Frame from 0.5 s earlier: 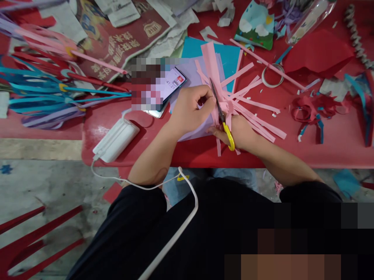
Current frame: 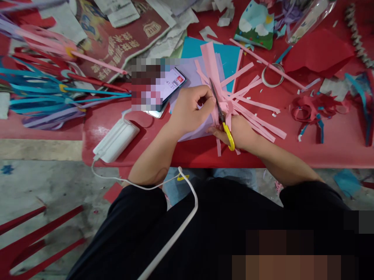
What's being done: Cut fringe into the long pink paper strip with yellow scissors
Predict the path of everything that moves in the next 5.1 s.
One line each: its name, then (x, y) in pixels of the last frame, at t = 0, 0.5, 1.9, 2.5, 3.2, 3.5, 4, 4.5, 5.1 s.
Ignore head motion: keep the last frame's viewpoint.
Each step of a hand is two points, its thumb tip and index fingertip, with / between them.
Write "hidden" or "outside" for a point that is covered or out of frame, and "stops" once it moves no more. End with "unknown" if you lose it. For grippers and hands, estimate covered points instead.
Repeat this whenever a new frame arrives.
right hand: (209, 127)/(216, 125) (209, 127)/(216, 125) (208, 127)/(216, 124) (209, 128)/(217, 126) (208, 126)/(217, 128) (208, 127)/(219, 132) (208, 127)/(217, 128) stops

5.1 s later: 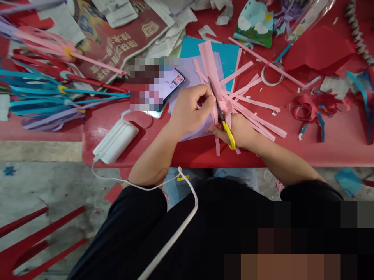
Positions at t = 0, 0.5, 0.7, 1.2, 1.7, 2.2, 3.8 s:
right hand: (209, 127)/(216, 127) (209, 127)/(215, 126) (209, 127)/(216, 128) (208, 126)/(217, 126) (208, 126)/(217, 127) (209, 127)/(216, 126) (205, 136)/(217, 131)

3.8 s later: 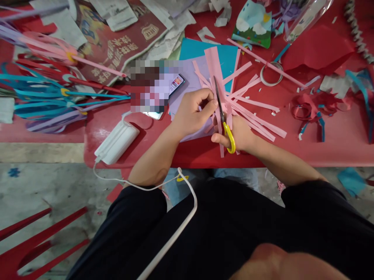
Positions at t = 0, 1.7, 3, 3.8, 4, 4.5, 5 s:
yellow-handled scissors: (224, 120) (225, 118) (222, 121) (221, 123) (220, 122) (225, 117) (245, 101)
long pink paper strip: (216, 81) (220, 86) (187, 85) (189, 84) (184, 81) (181, 67) (217, 71)
left hand: (222, 98)/(210, 110) (223, 95)/(207, 94) (187, 71)/(187, 82) (185, 67)/(196, 87) (166, 70)/(199, 75) (170, 61)/(161, 76) (212, 89)/(199, 93)
right hand: (204, 137)/(216, 131) (208, 134)/(215, 128) (209, 133)/(215, 129) (208, 135)/(215, 132) (207, 133)/(215, 131) (210, 128)/(219, 125) (224, 99)/(230, 101)

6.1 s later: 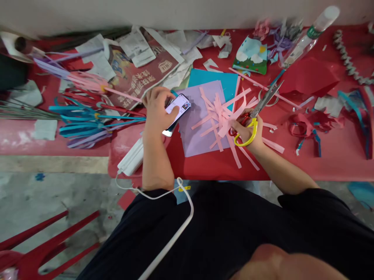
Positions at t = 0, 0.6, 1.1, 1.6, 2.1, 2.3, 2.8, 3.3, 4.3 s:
yellow-handled scissors: (254, 117) (246, 117) (247, 117) (247, 116) (246, 117) (247, 125) (238, 154) (237, 164) (252, 157)
long pink paper strip: (224, 118) (224, 118) (224, 118) (224, 118) (224, 118) (225, 131) (212, 135) (212, 137) (157, 98)
left hand: (176, 111)/(175, 101) (172, 111)/(174, 102) (175, 112)/(174, 103) (169, 115)/(174, 103) (179, 96)/(178, 102) (227, 138)/(220, 139) (217, 144)/(211, 148) (218, 149)/(213, 157) (159, 113)/(162, 116)
right hand: (228, 120)/(240, 115) (225, 121)/(235, 117) (225, 122)/(236, 117) (226, 121)/(235, 116) (223, 126)/(234, 118) (225, 135)/(233, 126) (219, 164)/(228, 151) (219, 178)/(225, 162) (239, 161)/(241, 153)

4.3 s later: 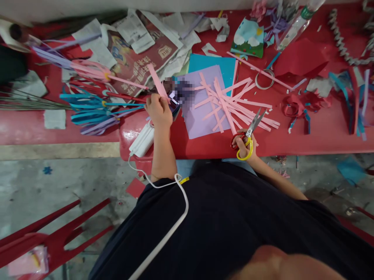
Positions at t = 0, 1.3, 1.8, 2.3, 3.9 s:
long pink paper strip: (158, 84) (160, 81) (165, 83) (173, 81) hidden
left hand: (161, 99)/(165, 101) (159, 96)/(161, 98) (163, 97)/(164, 100) (172, 92)/(173, 96) unknown

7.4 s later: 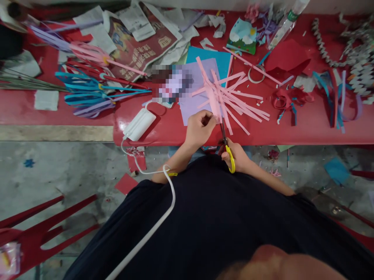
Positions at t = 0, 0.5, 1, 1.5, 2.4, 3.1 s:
long pink paper strip: (215, 104) (219, 110) (217, 109) (214, 110) (214, 112) (215, 116)
left hand: (216, 116)/(214, 122) (220, 123)/(219, 129) (220, 123)/(218, 129) (216, 115)/(211, 122) (214, 123)/(211, 127) (215, 125)/(213, 130)
right hand: (222, 155)/(217, 146) (222, 151)/(217, 147) (221, 148)/(220, 148) (219, 148)/(218, 149) (218, 150)/(218, 151) (219, 156)/(217, 149)

